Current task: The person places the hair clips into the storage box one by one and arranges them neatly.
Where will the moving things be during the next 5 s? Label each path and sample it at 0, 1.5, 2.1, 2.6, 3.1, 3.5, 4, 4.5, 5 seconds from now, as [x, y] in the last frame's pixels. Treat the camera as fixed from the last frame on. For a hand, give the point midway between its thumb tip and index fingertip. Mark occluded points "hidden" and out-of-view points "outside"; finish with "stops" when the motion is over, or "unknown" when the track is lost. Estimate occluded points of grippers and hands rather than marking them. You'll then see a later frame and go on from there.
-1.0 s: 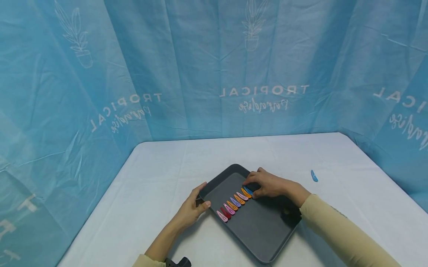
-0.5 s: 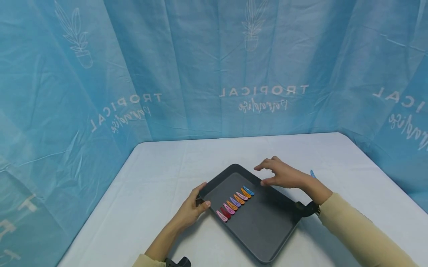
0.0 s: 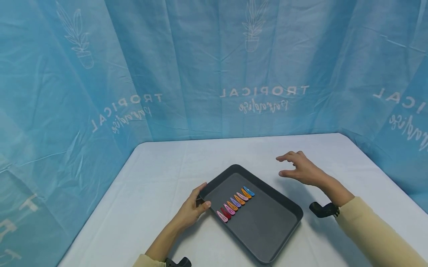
blue snap hair clip: hidden [313, 176] [313, 175] [313, 176] [306, 173] [292, 169] [275, 168] [260, 171] [252, 178]
right hand: [273, 166] [307, 176] [306, 176] [306, 176] [299, 172] [286, 169] [268, 168] [254, 171] [246, 176]

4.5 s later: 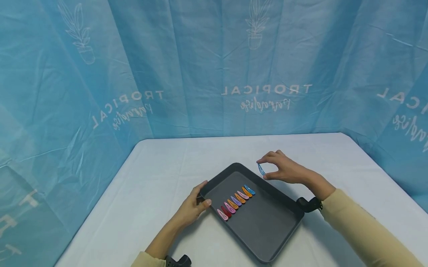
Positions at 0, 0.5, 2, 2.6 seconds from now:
blue snap hair clip: [261, 170] [254, 177] [252, 186] [252, 186]
right hand: [255, 170] [247, 175] [246, 186] [246, 186]

